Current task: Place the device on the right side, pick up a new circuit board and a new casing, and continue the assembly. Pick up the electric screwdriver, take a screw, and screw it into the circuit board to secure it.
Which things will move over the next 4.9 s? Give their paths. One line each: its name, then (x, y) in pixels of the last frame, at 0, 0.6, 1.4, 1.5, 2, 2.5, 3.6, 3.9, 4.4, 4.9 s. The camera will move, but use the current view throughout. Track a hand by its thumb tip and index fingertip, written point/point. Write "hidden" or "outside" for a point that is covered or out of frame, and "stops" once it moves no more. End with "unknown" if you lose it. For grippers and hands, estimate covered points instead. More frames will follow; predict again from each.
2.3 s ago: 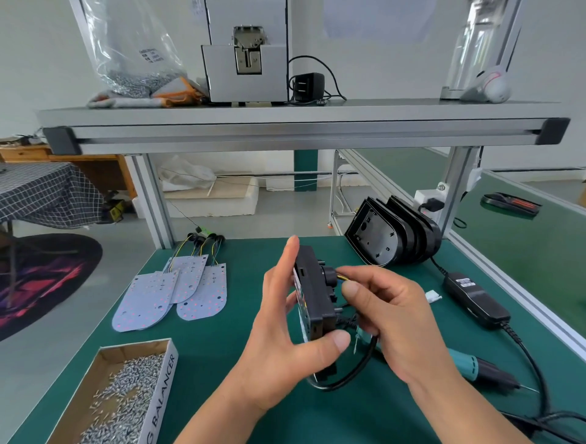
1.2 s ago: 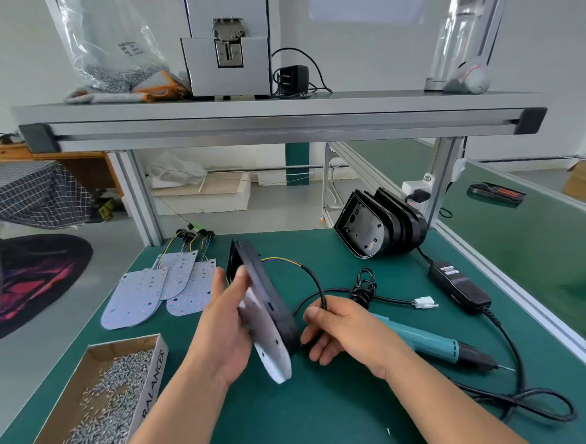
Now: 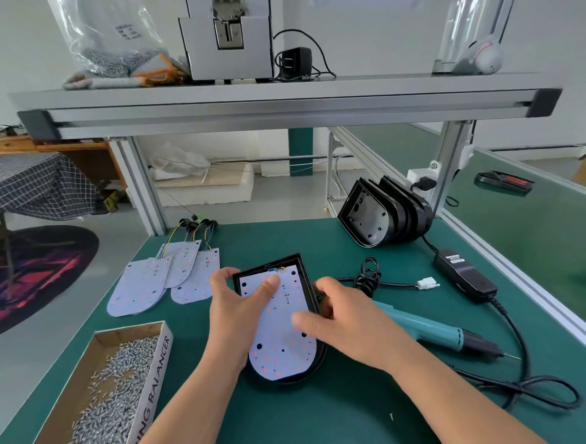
black plastic casing: (280, 319) (294, 313) (305, 289) (305, 289) (313, 321) (299, 325) (303, 336) stops
white LED circuit board with cable: (278, 321) (295, 315) (305, 290) (305, 289) (313, 322) (300, 327) (304, 338) stops
teal electric screwdriver: (432, 331) (432, 331) (432, 331) (432, 331) (432, 331) (410, 329) (425, 272) (432, 271) (427, 273) (425, 272)
left hand: (278, 273)/(243, 268) (279, 284)/(276, 272) (299, 309)/(299, 291) (300, 309)/(298, 289) (298, 286)/(299, 300) (276, 293)/(267, 297) (270, 297)/(256, 315) (185, 298)/(191, 312) (145, 355)/(149, 364) (136, 344)/(137, 353)
right hand: (297, 317)/(310, 294) (301, 325)/(310, 295) (310, 322)/(319, 279) (313, 321)/(320, 280) (326, 279)/(333, 287) (386, 334)/(399, 316) (400, 257)/(408, 252) (402, 252)/(411, 259) (399, 256)/(407, 260) (398, 258)/(407, 260)

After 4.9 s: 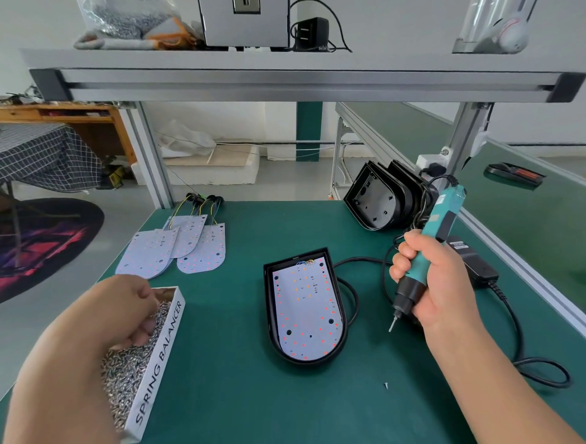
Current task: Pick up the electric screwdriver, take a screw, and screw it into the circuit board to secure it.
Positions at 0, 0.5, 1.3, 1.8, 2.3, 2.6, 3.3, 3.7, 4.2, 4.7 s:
teal electric screwdriver: (430, 249) (429, 249) (400, 228) (412, 237) (416, 232) (418, 232) (413, 228) (404, 235) (399, 243) (405, 246)
small silver screw: hidden hidden (329, 279) (336, 293) (338, 295) (337, 297) (336, 297) (338, 298) (338, 300) (333, 302)
left hand: (144, 307)/(145, 315) (146, 268)/(149, 283) (325, 294)/(330, 293) (329, 300)/(336, 298) (336, 304)/(347, 309) (334, 303)/(346, 311) (331, 304)/(340, 311) (332, 304)/(342, 310) (327, 305)/(333, 297) (304, 265)/(313, 290)
right hand: (403, 238)/(412, 240) (403, 236)/(412, 240) (400, 198)/(393, 210) (401, 210)/(401, 222) (395, 212)/(400, 223) (395, 215)/(401, 225) (397, 205)/(396, 223) (412, 205)/(387, 223) (411, 216)/(387, 228) (426, 217)/(395, 229)

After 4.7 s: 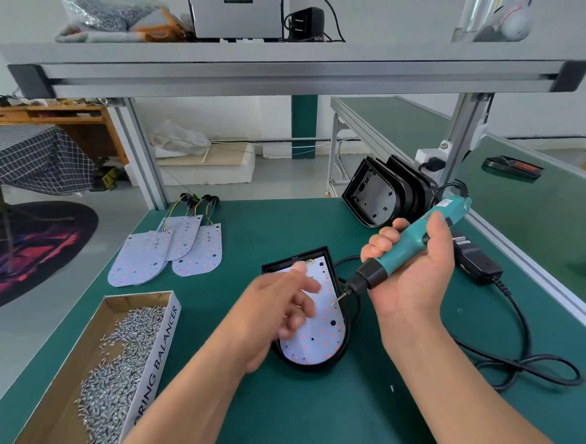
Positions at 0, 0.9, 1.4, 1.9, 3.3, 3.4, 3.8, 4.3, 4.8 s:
teal electric screwdriver: (409, 244) (381, 243) (371, 243) (354, 243) (413, 239) stops
small silver screw: (334, 303) (322, 331) (316, 340) (312, 342) hidden hidden hidden hidden hidden
left hand: (304, 266)/(314, 291) (287, 295)/(260, 300) (292, 295)/(276, 309) (292, 295)/(265, 303) (309, 285)/(317, 283) (313, 278)/(319, 287) (318, 290)/(331, 299) (325, 303)/(332, 302) (326, 306)/(334, 301)
right hand: (429, 213)/(398, 226) (378, 220)/(360, 237) (359, 230)/(347, 244) (322, 249)/(326, 267) (436, 208)/(400, 224) (443, 208)/(403, 224) stops

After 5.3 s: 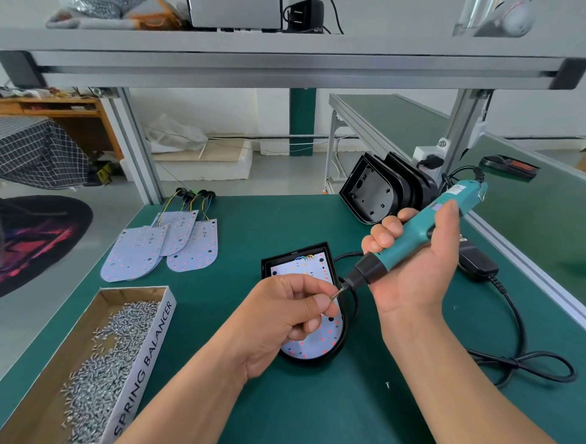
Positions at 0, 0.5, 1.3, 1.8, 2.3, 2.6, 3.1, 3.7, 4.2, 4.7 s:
black plastic casing: (307, 301) (307, 301) (315, 306) (325, 317) (326, 317) (325, 317) (325, 317) (327, 317) (322, 317) (322, 317)
white LED circuit board with cable: (307, 304) (307, 304) (315, 308) (324, 319) stops
teal electric screwdriver: (414, 233) (409, 237) (429, 235) (446, 226) (430, 221) (422, 217) (388, 215) (430, 218) (418, 227) (414, 229)
small silver screw: (331, 298) (331, 297) (340, 286) (350, 280) (349, 281) (346, 283) (343, 286) hidden hidden hidden
left hand: (323, 303)/(331, 297) (321, 301)/(328, 287) (287, 276)/(271, 299) (305, 304)/(303, 306) (305, 304)/(301, 307) (304, 304)/(299, 308) (305, 306)/(303, 309) (296, 266)/(268, 298) (255, 261)/(262, 255) (275, 253)/(286, 256)
right hand: (442, 204)/(404, 220) (436, 206)/(399, 224) (457, 208)/(419, 224) (459, 201)/(429, 220) (427, 200)/(408, 220) (414, 199)/(398, 221) (361, 205)/(365, 223) (443, 195)/(411, 213) (437, 198)/(406, 216) (435, 200)/(402, 216)

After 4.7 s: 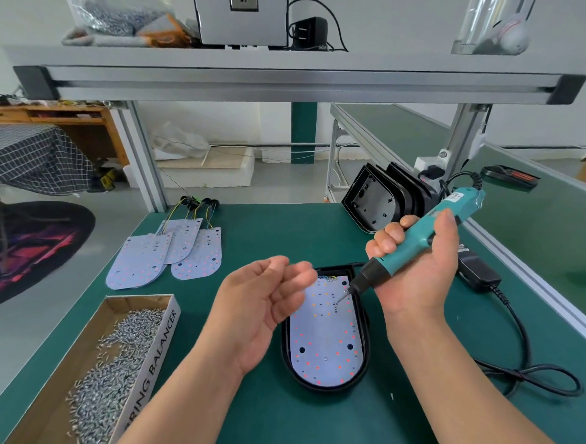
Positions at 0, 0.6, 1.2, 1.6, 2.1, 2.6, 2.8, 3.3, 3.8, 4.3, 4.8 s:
black plastic casing: (325, 327) (325, 327) (325, 327) (325, 327) (325, 327) (332, 329) (338, 335) (337, 335) (337, 335) (335, 328) (292, 294)
white LED circuit board with cable: (325, 329) (325, 329) (325, 329) (325, 329) (325, 329) (331, 332) (337, 337) (337, 338) (337, 338) (333, 331) (292, 296)
teal electric screwdriver: (417, 240) (425, 237) (422, 238) (420, 239) (414, 245) (398, 225) (390, 224) (381, 222) (367, 220) (407, 206) (416, 251)
small silver screw: hidden hidden (337, 300) (335, 300) (329, 300) (317, 290) (314, 290) (310, 295) (309, 296) hidden hidden
left hand: (280, 263)/(291, 266) (321, 305)/(333, 303) (326, 305)/(337, 299) (322, 307)/(335, 298) (315, 285)/(302, 254) (308, 320)/(305, 307) (311, 320)/(316, 304) (312, 319)/(313, 307) (313, 319)/(314, 308) (310, 318)/(325, 298) (264, 295)/(272, 285)
right hand: (437, 212)/(405, 227) (451, 209)/(414, 223) (444, 210)/(409, 224) (442, 211)/(407, 226) (441, 215)/(405, 230) (393, 203)/(383, 219) (377, 204)/(373, 221) (363, 209)/(363, 225) (338, 214)/(346, 228) (403, 185)/(380, 205) (395, 216)/(392, 237)

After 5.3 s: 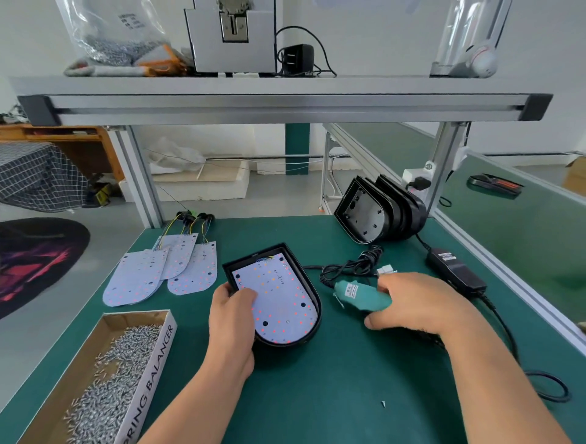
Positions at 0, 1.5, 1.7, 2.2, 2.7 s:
black plastic casing: (276, 296) (282, 294) (289, 298) (297, 301) (292, 298)
white LED circuit board with cable: (277, 298) (283, 296) (289, 300) (298, 301) (292, 299)
teal electric screwdriver: (394, 305) (415, 300) stops
left hand: (255, 298)/(255, 291) (257, 291)/(248, 303) (263, 291)/(258, 295) (277, 275)/(282, 278) (266, 275)/(273, 281)
right hand: (364, 324)/(392, 304) (306, 233)/(301, 233) (308, 224)/(300, 218) (324, 239)/(321, 227) (309, 255)/(289, 272)

